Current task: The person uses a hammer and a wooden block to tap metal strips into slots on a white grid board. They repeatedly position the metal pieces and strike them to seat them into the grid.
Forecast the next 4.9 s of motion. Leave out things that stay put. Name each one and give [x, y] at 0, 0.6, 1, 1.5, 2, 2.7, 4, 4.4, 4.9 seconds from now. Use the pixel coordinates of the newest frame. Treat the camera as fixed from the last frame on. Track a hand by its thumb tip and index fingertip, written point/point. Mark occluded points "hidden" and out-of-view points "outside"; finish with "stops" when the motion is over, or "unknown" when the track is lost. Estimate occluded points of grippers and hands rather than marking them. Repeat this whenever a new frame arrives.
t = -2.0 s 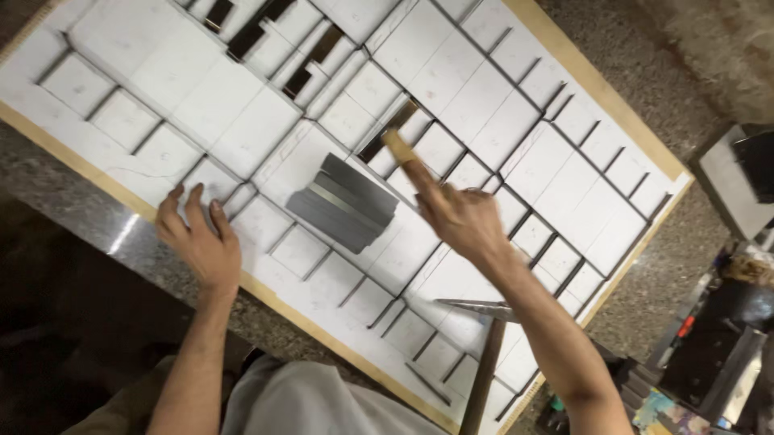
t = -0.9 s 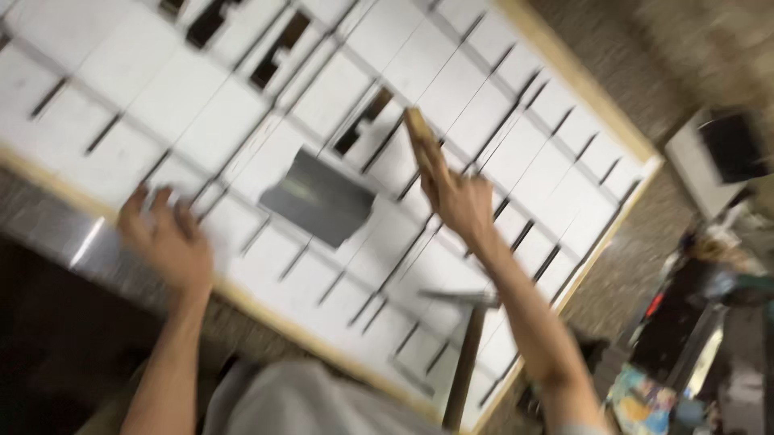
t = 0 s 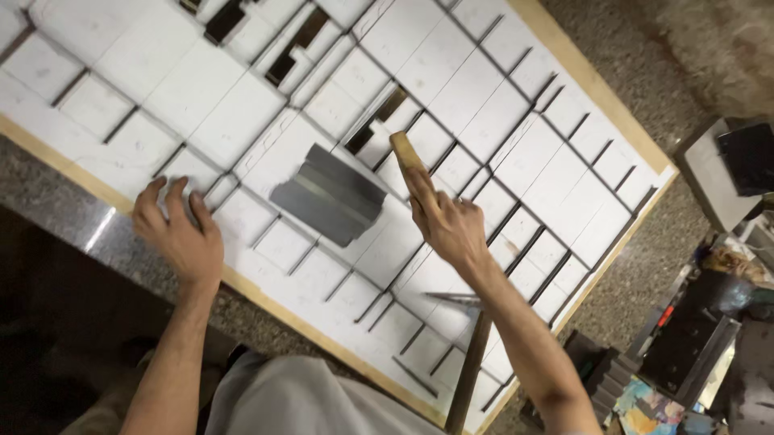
wooden block: [410, 166] [425, 158] [422, 144] [440, 129] [450, 308] [413, 299] [364, 251] [364, 251] [369, 233]
hammer with wooden handle: [475, 347] [475, 347] [475, 347] [475, 347] [475, 347] [475, 347] [464, 314] [435, 277] [358, 64]
dark notched metal strip: [376, 118] [376, 118] [376, 118] [376, 118] [367, 98] [347, 86] stops
left hand: [191, 189]/[177, 173] [184, 189]/[174, 177] [186, 186]/[175, 177] [179, 192]/[166, 178] [373, 139]/[365, 109] [341, 92]/[338, 71] [331, 104]/[336, 94] [368, 283]/[387, 256] [342, 93]/[341, 64]
right hand: [415, 204]/[418, 172] [429, 200]/[437, 170] [426, 177]/[432, 146] [448, 154]/[464, 118] [460, 343]/[471, 317] [417, 337]/[439, 312] [453, 310]/[471, 319] [404, 282]/[441, 277] [359, 240]/[406, 225]

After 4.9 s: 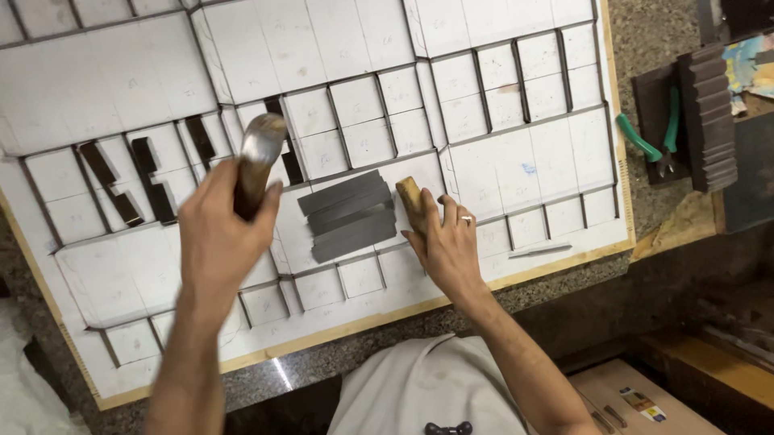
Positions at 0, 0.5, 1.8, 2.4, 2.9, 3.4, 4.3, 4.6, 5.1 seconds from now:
wooden block: [415, 208] [444, 216] [476, 101] [460, 145] [395, 157] [518, 182] [518, 182] [520, 179] [520, 172]
hammer with wooden handle: [253, 181] [288, 129] [278, 129] [265, 151] [99, 171] [411, 228] [573, 201] [555, 190] [555, 190]
dark notched metal strip: [288, 147] [288, 147] [288, 147] [288, 147] [288, 147] [288, 147] [291, 131] [285, 142] [302, 121]
left hand: [276, 186]/[253, 169] [311, 132]/[304, 131] [293, 119]/[295, 116] [289, 143]/[286, 144] [137, 170]/[112, 164] [427, 240]/[425, 221] [301, 170]/[278, 154] [287, 178]/[277, 171] [313, 156]/[314, 162]
right hand: [408, 232]/[427, 190] [437, 231]/[453, 196] [397, 129]/[415, 91] [451, 177]/[473, 147] [392, 178]/[403, 138] [432, 273]/[434, 224] [563, 201]/[574, 170] [515, 200]/[528, 152] [535, 177]/[534, 152]

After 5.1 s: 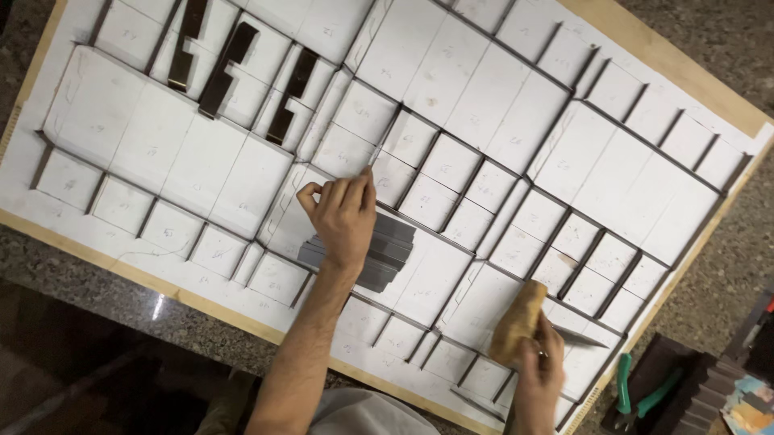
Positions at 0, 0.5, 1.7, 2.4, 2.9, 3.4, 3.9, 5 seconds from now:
wooden block: [518, 324] [506, 223] [458, 100] [434, 78] [452, 85] [405, 94] [403, 88] [389, 77]
dark notched metal strip: [385, 138] [383, 138] [378, 139] [369, 146] [366, 139] [374, 136] [374, 141] [364, 143]
right hand: [526, 338]/[538, 314] [480, 244]/[520, 197] [448, 130]/[479, 92] [441, 104]/[453, 58] [450, 119]/[468, 82] [425, 132]/[425, 87] [423, 116]/[420, 78] [415, 115]/[411, 67]

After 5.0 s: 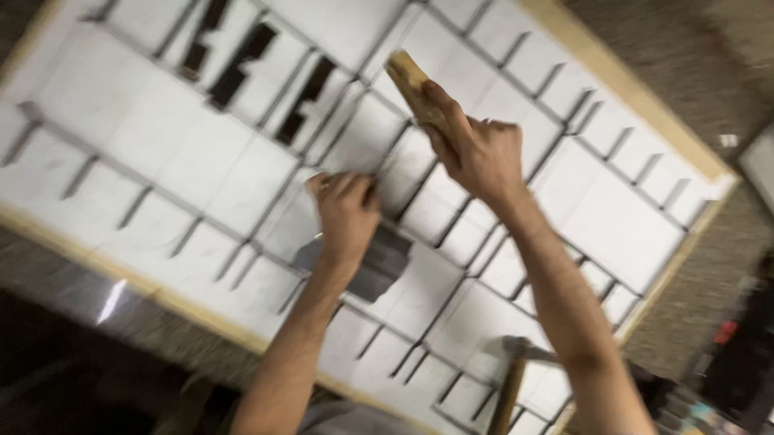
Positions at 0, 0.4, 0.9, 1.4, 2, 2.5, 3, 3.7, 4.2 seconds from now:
wooden block: [418, 97] [445, 90] [429, 110] [434, 90] [441, 111] [409, 135] [455, 115] [415, 125] [437, 117]
right hand: [432, 135]/[438, 91] [443, 124]/[448, 84] [437, 136]/[444, 100] [445, 130]/[457, 92] [445, 144]/[454, 103] [421, 158]/[419, 120] [466, 153]/[479, 113] [426, 160]/[427, 124] [449, 153]/[460, 117]

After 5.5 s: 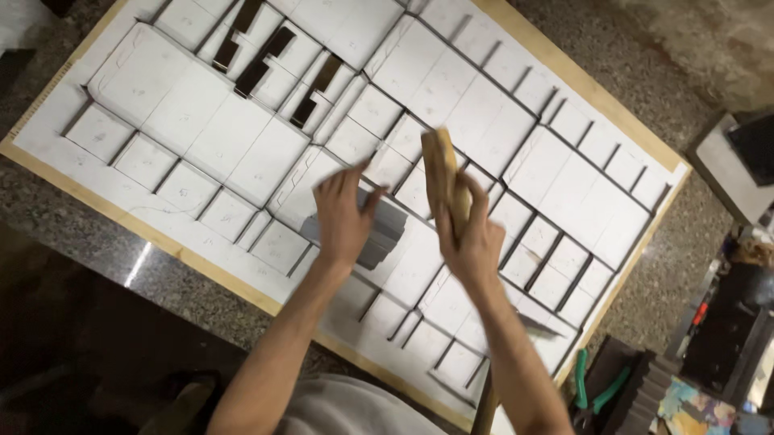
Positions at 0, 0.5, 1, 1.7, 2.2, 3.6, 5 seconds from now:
wooden block: [444, 179] [323, 217] [320, 109] [366, 121] [365, 125] [365, 111] [353, 134]
hammer with wooden handle: [498, 362] [496, 345] [525, 360] [396, 188] [392, 202] [393, 177] [397, 214]
left hand: [387, 188]/[369, 161] [325, 241]/[316, 210] [291, 122]/[302, 83] [330, 115]/[361, 103] [329, 116]/[361, 103] [328, 117]/[357, 94] [317, 126]/[345, 114]
right hand: [440, 199]/[463, 171] [477, 346]/[514, 329] [542, 345]/[531, 317] [375, 172]/[381, 130] [375, 197]/[399, 166] [377, 174]/[403, 148] [377, 195]/[397, 166]

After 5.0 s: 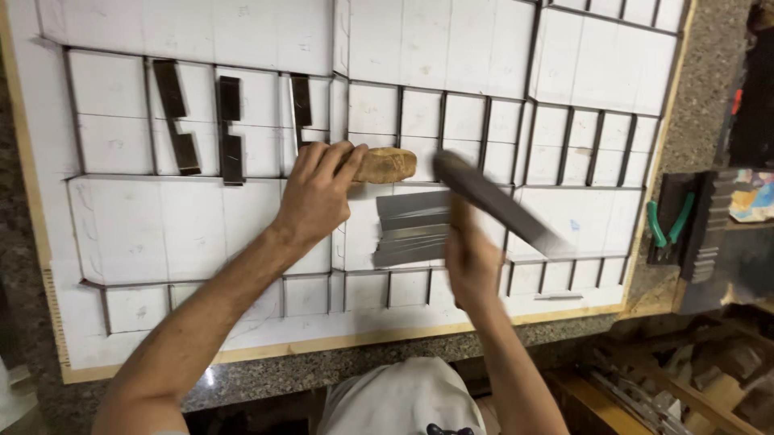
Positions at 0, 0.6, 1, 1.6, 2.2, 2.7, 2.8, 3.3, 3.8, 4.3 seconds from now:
wooden block: [379, 166] [377, 163] [311, 135] [269, 186] [276, 249] [346, 308] [388, 318] [528, 316] [430, 242] [417, 274]
hammer with wooden handle: [461, 215] [466, 208] [589, 169] [507, 111] [451, 80] [548, 289] stops
left hand: [335, 178]/[358, 150] [341, 181]/[363, 150] [281, 153]/[278, 114] [253, 211]/[232, 176] [261, 270]/[234, 242] [343, 337]/[332, 303] [388, 352]/[376, 315] [504, 353]/[500, 334] [396, 416]/[389, 400] [292, 194]/[268, 180]
right hand: [449, 224]/[455, 185] [468, 231]/[474, 199] [578, 118]/[564, 155] [474, 87]/[484, 111] [435, 70]/[437, 89] [550, 298]/[544, 302] [556, 295]/[551, 299] [527, 344]/[530, 297] [429, 246]/[445, 222] [429, 295]/[434, 255]

